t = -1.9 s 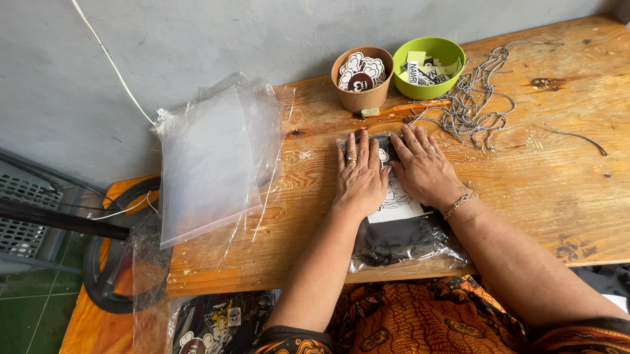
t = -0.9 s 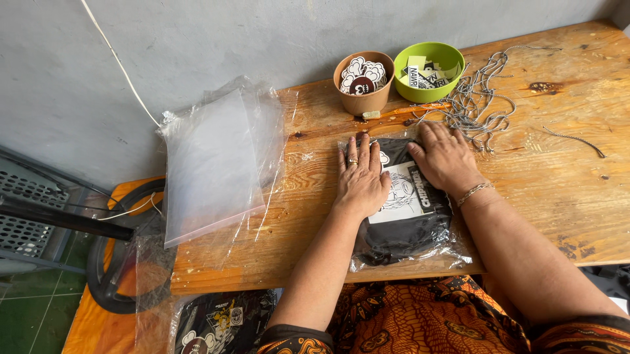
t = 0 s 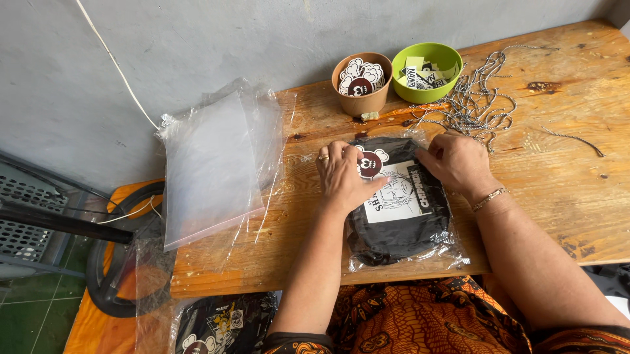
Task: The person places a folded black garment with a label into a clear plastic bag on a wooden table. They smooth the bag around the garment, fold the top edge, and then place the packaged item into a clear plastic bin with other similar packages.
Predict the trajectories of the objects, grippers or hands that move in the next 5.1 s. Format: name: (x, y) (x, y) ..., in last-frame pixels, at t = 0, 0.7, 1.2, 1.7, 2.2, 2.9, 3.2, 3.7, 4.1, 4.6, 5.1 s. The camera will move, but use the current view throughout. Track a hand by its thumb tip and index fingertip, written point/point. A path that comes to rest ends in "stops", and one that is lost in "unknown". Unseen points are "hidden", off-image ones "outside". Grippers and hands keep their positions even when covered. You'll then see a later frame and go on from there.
black garment with white label in clear plastic bag: (399, 200) (391, 185) (387, 182) stops
left hand: (384, 182)/(360, 160) (366, 169)/(336, 161) (365, 163)/(339, 142) (375, 168)/(362, 142) (377, 168)/(362, 142) (382, 169)/(363, 141) (380, 171)/(369, 139) (378, 170)/(373, 143) (379, 170)/(372, 144) unknown
right hand: (417, 154)/(434, 156) (421, 153)/(428, 149) (421, 148)/(429, 145) (361, 212)/(378, 161) (363, 230)/(372, 175) (398, 228)/(410, 179) (354, 192)/(369, 155) (362, 196)/(377, 157) (363, 195)/(378, 158) (363, 194)/(379, 158) (365, 189)/(380, 157)

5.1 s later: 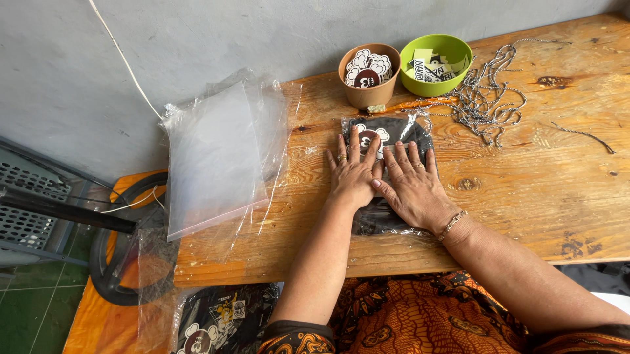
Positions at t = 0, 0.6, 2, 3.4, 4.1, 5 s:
left hand: (384, 162)/(378, 137) (373, 148)/(361, 128) (380, 161)/(372, 138) (378, 159)/(353, 137) (378, 162)/(352, 146) (385, 162)/(362, 133)
right hand: (370, 182)/(385, 150) (391, 155)/(411, 134) (393, 153)/(413, 130) (395, 153)/(416, 130) (394, 153)/(416, 130) (391, 148)/(409, 129)

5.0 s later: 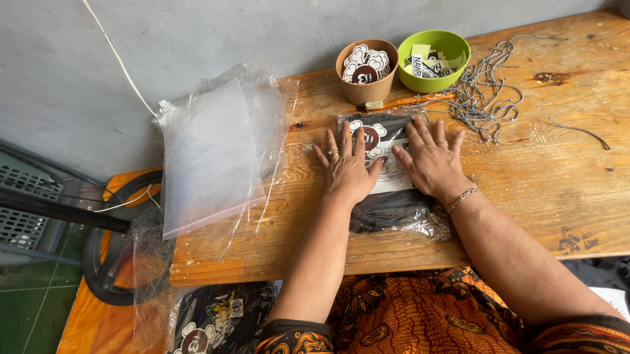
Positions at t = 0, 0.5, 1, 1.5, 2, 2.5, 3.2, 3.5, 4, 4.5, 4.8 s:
black garment with white label in clear plastic bag: (393, 173) (392, 173) (401, 186) (396, 182) stops
left hand: (383, 159)/(360, 130) (383, 159)/(360, 130) (369, 146)/(342, 128) (375, 148)/(357, 127) (381, 156)/(360, 131) (382, 159)/(361, 131) (384, 160)/(360, 132) (387, 159)/(361, 131) (388, 160)/(362, 131) (377, 141)/(365, 120) (387, 159)/(376, 137)
right hand: (390, 145)/(408, 125) (396, 136)/(422, 115) (418, 150)/(428, 130) (404, 139)/(412, 123) (398, 133)/(405, 118) (394, 132)/(404, 116) (406, 127)/(421, 112) (385, 135)/(399, 114) (398, 124)/(409, 112) (399, 130)/(410, 105) (402, 132)/(425, 112)

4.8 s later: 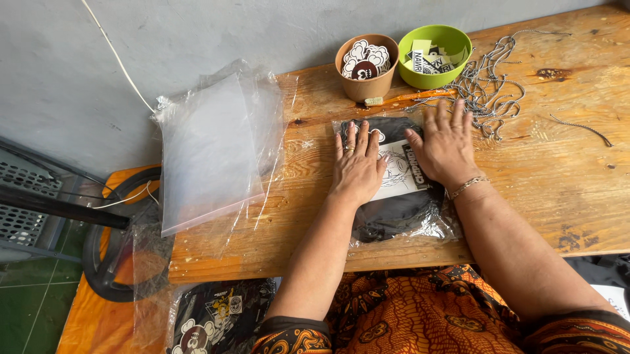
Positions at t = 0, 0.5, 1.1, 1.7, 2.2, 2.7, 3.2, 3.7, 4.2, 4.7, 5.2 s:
black garment with white label in clear plastic bag: (396, 179) (390, 178) (387, 178) (389, 179) (390, 177) (390, 178) (391, 182) (346, 202) (273, 241) (235, 322) outside
left hand: (387, 155)/(376, 133) (385, 159)/(376, 134) (387, 156)/(376, 130) (428, 181)/(400, 156) (419, 182)/(382, 165) (414, 178)/(384, 165) (360, 158)/(330, 161) (301, 191)/(311, 180) (200, 262)/(209, 238) outside/(113, 315) outside
right hand: (402, 128)/(426, 108) (370, 199)/(392, 162) (371, 210)/(392, 163) (385, 213)/(392, 167) (389, 206)/(392, 165) (407, 194)/(424, 161) (428, 177)/(448, 153) (400, 193)/(393, 180) (355, 253)/(344, 242) (315, 299)/(314, 297) (229, 334)/(227, 334)

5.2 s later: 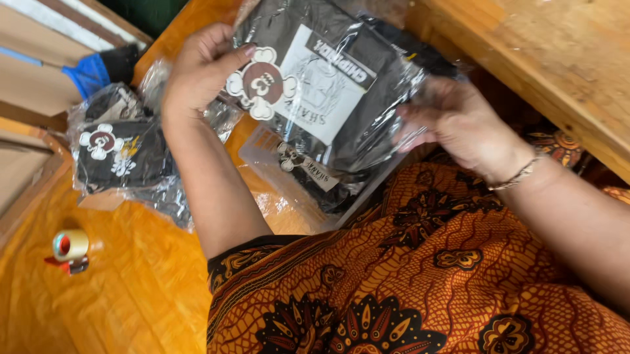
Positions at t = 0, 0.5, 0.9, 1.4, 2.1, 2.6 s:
black garment with white label in clear plastic bag: (327, 90) (306, 173) (304, 192) (303, 203) (301, 196) (305, 196)
left hand: (254, 50)/(252, 44) (265, 156)/(261, 142) (274, 176)/(265, 167) (337, 209)/(317, 178) (340, 235)/(321, 207) (329, 245)/(328, 213)
right hand: (407, 117)/(409, 114) (340, 187)/(353, 172) (326, 207)/(337, 180) (343, 236)/(350, 208) (362, 240)/(353, 216) (370, 240)/(352, 212)

